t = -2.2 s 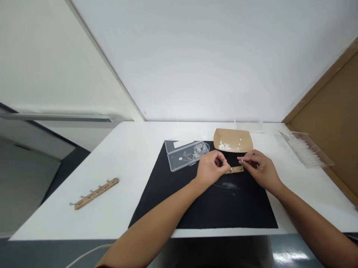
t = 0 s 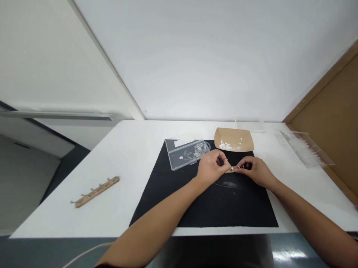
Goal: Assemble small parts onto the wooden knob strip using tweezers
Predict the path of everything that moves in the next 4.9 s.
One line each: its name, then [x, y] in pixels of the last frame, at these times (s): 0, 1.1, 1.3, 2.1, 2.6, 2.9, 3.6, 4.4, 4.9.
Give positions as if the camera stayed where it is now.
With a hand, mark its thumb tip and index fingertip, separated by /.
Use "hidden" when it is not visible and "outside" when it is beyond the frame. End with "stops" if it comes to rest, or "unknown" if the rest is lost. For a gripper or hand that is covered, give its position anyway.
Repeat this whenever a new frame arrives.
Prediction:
left hand: [224, 162]/[225, 162] [224, 162]/[224, 162] [225, 162]/[225, 163] [231, 169]/[232, 169] [233, 168]/[233, 168] [233, 166]/[232, 164] [236, 177]/[231, 168] [232, 173]/[229, 169] [232, 173]/[229, 169]
right hand: [235, 168]/[237, 168] [236, 168]/[238, 169] [236, 168]/[237, 168] [238, 168]/[236, 165] [238, 166]/[238, 168] [248, 152]/[248, 154] [247, 156]/[244, 153] [239, 168]/[236, 166] [239, 169]/[238, 168]

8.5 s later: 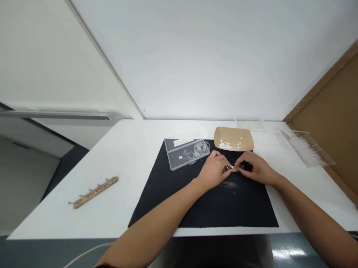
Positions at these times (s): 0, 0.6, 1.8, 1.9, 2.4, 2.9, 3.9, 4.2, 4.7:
tiny white plastic part: [232, 167] [232, 167] [233, 167] [233, 167] [234, 161] [238, 164] [239, 164] [239, 162] [239, 165]
left hand: [234, 169]/[232, 169] [234, 170]/[232, 169] [233, 168]/[232, 170] [233, 168]/[232, 170] [234, 163]/[235, 163] [237, 164]/[238, 165] [238, 167]/[238, 165] stops
right hand: [239, 168]/[236, 167] [240, 169]/[236, 165] [239, 168]/[236, 165] [239, 168]/[236, 165] [240, 169]/[235, 159] [240, 166]/[238, 163] stops

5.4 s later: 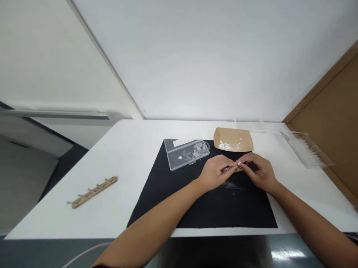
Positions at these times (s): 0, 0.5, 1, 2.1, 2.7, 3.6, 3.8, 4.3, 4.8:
right hand: [241, 164]/[238, 163] [240, 165]/[238, 163] [240, 167]/[240, 166] [238, 175]/[237, 172] [238, 175]/[237, 173] [238, 175]/[238, 173] [238, 175]/[238, 173] [239, 172]/[240, 171] [240, 170]/[240, 169]

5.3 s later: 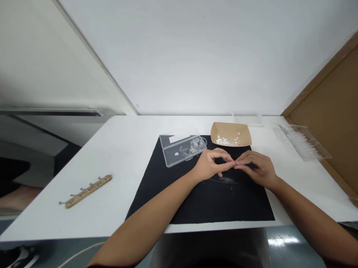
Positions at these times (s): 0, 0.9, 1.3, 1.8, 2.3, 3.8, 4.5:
left hand: [236, 166]/[234, 164] [235, 161]/[234, 162] [233, 161]/[233, 163] [230, 158]/[230, 159] [217, 143]/[218, 144] [227, 170]/[225, 165] [229, 167]/[225, 166]
right hand: [237, 167]/[237, 166] [238, 165]/[236, 162] [236, 163]/[232, 160] [237, 161]/[233, 160] [236, 161]/[233, 158] [232, 163]/[233, 163] [229, 162]/[229, 161]

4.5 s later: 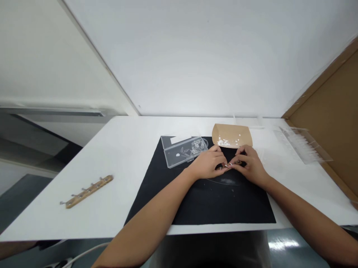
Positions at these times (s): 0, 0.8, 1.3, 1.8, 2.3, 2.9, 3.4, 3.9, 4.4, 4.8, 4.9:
tiny white plastic part: [229, 165] [229, 166] [229, 165] [232, 163] [237, 163] [238, 167] [238, 163] [236, 162] stops
left hand: [230, 169]/[226, 168] [229, 169]/[227, 168] [230, 168]/[227, 167] [234, 164]/[234, 163] [236, 164]/[235, 163] [237, 170]/[237, 168] [236, 166]/[237, 164] [233, 165]/[234, 164] [232, 165]/[232, 165] [235, 166]/[233, 165] [236, 166]/[233, 165]
right hand: [230, 164]/[230, 163] [233, 165]/[230, 164] [232, 165]/[230, 163] [235, 165]/[232, 156] [238, 166]/[236, 164] [239, 168]/[239, 174] [241, 164]/[240, 170] [238, 163]/[240, 172] [237, 163]/[237, 171] stops

